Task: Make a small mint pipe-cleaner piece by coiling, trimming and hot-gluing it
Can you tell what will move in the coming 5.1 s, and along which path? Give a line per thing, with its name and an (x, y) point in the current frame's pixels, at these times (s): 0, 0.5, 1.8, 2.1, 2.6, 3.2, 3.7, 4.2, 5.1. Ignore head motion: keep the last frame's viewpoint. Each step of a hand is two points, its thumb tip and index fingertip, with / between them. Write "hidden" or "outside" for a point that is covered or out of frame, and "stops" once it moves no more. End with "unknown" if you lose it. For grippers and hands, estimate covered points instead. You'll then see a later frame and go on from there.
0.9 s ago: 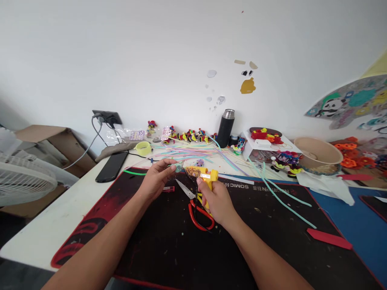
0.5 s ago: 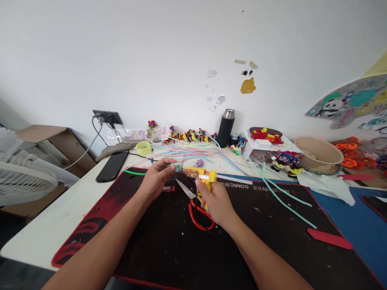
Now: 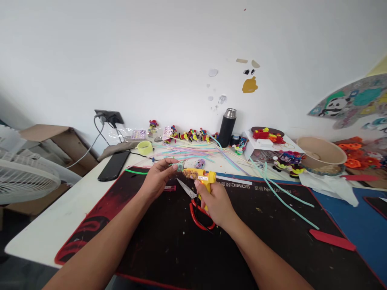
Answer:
yellow hot glue gun: (202, 177) (203, 176) (204, 176) (202, 177) (204, 176) (203, 176) (201, 177) (206, 174) (235, 181)
right hand: (195, 180)/(200, 200) (197, 178)/(202, 199) (197, 179)/(201, 199) (195, 179)/(201, 199) (197, 179)/(200, 198) (197, 179)/(200, 198) (194, 181)/(199, 199) (199, 177)/(198, 190) (235, 173)/(225, 184)

